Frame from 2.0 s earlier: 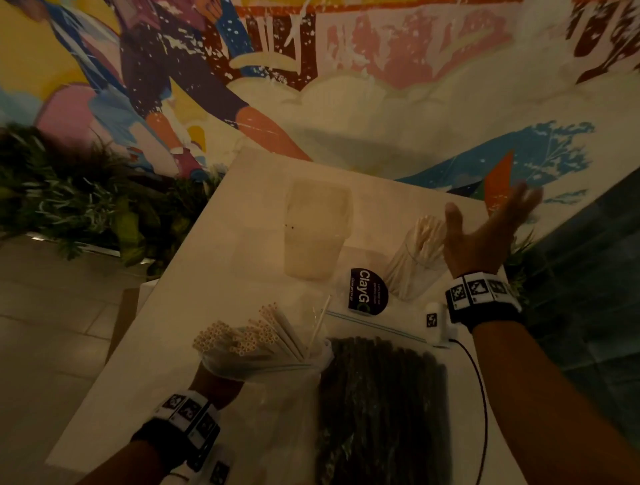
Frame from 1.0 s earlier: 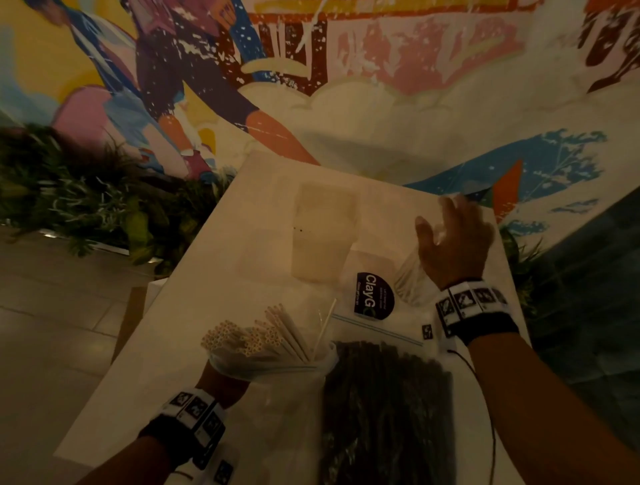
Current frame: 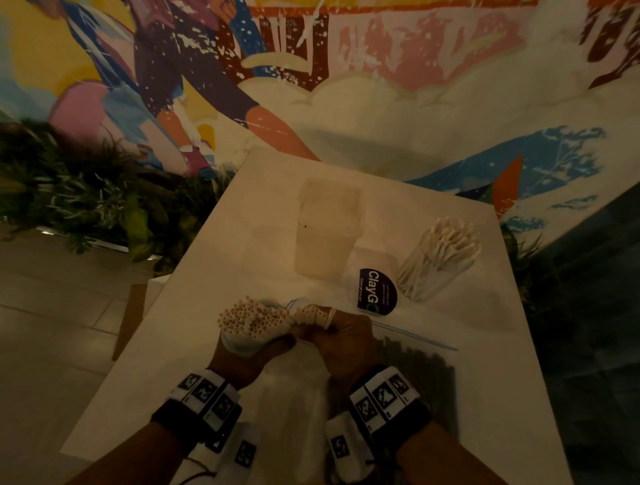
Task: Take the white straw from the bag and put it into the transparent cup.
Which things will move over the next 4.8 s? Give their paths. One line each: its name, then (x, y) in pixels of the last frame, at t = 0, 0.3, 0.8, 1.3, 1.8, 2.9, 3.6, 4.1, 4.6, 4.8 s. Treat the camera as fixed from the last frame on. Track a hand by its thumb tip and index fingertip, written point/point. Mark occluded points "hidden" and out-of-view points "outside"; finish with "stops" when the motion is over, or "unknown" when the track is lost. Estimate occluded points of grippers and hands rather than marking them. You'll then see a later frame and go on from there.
clear bag of white straws: (252, 330) (255, 336) (257, 336) (261, 339) (262, 341) (270, 344) (270, 344) (269, 343) (262, 345) (259, 346)
bunch of white straws: (314, 317) (332, 317) (341, 325) (357, 319) (372, 309) (493, 227) hidden hidden hidden hidden
left hand: (290, 342)/(284, 310) (289, 337)/(288, 321) (284, 342)/(282, 321) (290, 347)/(292, 330) (287, 343)/(292, 328) (290, 350)/(285, 334) (285, 352)/(283, 327) (286, 352)/(285, 330) (293, 348)/(289, 332) (290, 361)/(290, 338)
right hand: (299, 326)/(295, 314) (311, 319)/(310, 316) (319, 330)/(325, 332) (323, 324)/(334, 328) (334, 311)/(349, 321) (475, 212)/(490, 216) (468, 208)/(505, 196) (427, 235)/(439, 222) (298, 379)/(302, 299) (287, 349)/(285, 309)

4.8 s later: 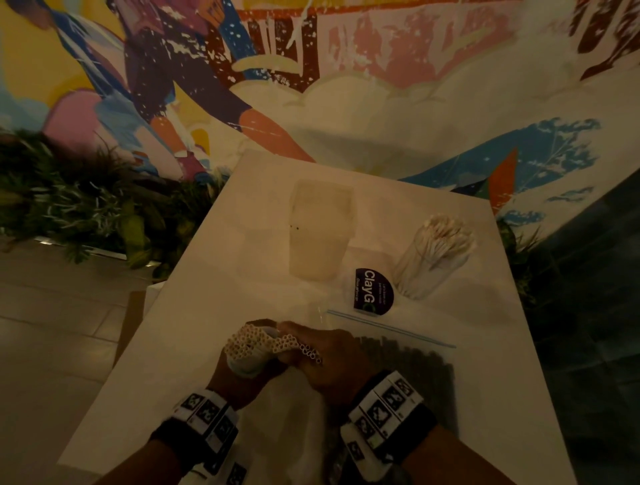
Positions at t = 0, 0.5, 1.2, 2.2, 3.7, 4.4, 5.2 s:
bunch of white straws: (300, 349) (308, 343) (335, 330) (359, 312) (501, 211) (474, 213) (499, 206)
right hand: (281, 352)/(278, 312) (298, 339)/(286, 334) (301, 324)/(324, 332) (360, 265)/(343, 284) (531, 156)/(509, 164) (469, 169)/(457, 162) (520, 154)/(508, 149)

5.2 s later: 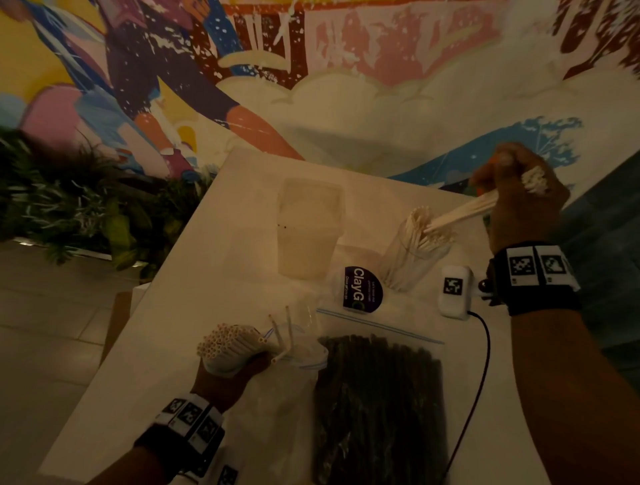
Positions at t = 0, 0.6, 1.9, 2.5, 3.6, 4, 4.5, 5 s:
bunch of white straws: (484, 203) (471, 213) hidden hidden hidden hidden hidden hidden
bunch of white straws: hidden hidden hidden hidden (285, 343) (328, 316) (324, 341) (357, 314)
left hand: (271, 356)/(268, 348) (268, 353)/(265, 347) (267, 359)/(265, 341) (261, 354)/(263, 337) (275, 376)/(273, 348) (272, 365)/(269, 335) (267, 362)/(267, 346) (270, 362)/(267, 342)
right hand: (503, 151)/(492, 146) (482, 169)/(476, 159) (410, 210)/(432, 190) (416, 213)/(422, 202) (268, 348)/(261, 329) (309, 316)/(308, 311) (292, 328)/(306, 351) (346, 275)/(334, 279)

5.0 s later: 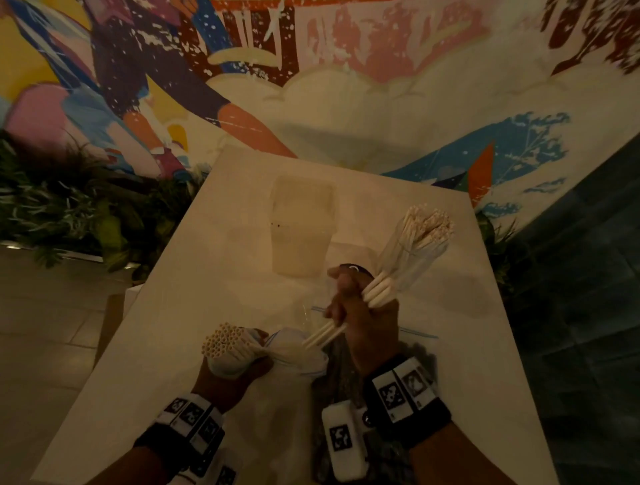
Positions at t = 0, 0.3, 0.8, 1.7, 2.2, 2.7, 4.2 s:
bunch of white straws: (352, 311) (431, 266) (473, 201) (446, 208) (423, 201) hidden hidden
right hand: (340, 272)/(328, 277) (454, 204)/(434, 247) (514, 144)/(486, 176) (434, 187)/(470, 184) (414, 202)/(435, 184) (401, 198)/(421, 193) (255, 345)/(255, 326)

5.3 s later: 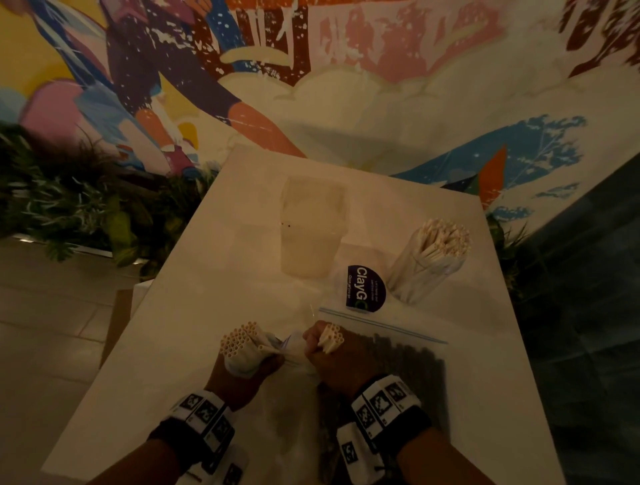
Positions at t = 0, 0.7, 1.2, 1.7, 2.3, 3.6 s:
bunch of white straws: (329, 339) (424, 302) (553, 207) (480, 229) (472, 229) hidden
right hand: (311, 340)/(309, 349) (409, 252)/(413, 286) (569, 170)/(535, 192) (478, 190)/(462, 219) (464, 201)/(468, 223) (447, 215)/(468, 169)

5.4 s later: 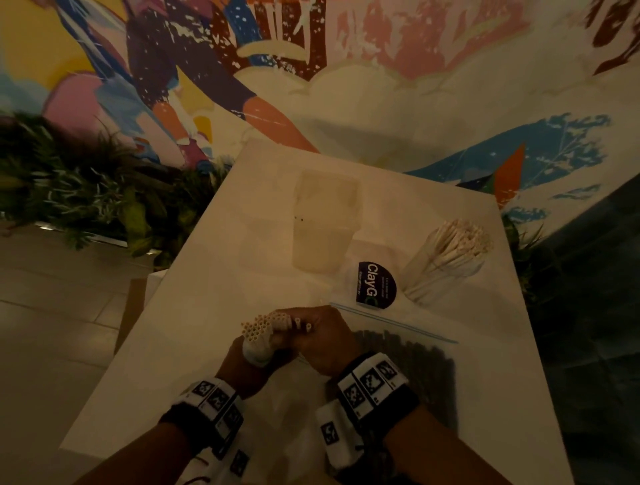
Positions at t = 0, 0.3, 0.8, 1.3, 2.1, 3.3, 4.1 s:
clear bag of white straws: (260, 340) (265, 342) (264, 341) (266, 340) (273, 343) stops
bunch of white straws: (292, 322) (311, 323) (341, 317) (352, 330) (587, 220) (513, 209) hidden
right hand: (277, 333)/(268, 326) (297, 333)/(292, 327) (332, 325)/(323, 321) (312, 321)/(330, 344) outside/(587, 201) (517, 165)/(487, 192) (500, 186)/(558, 165)

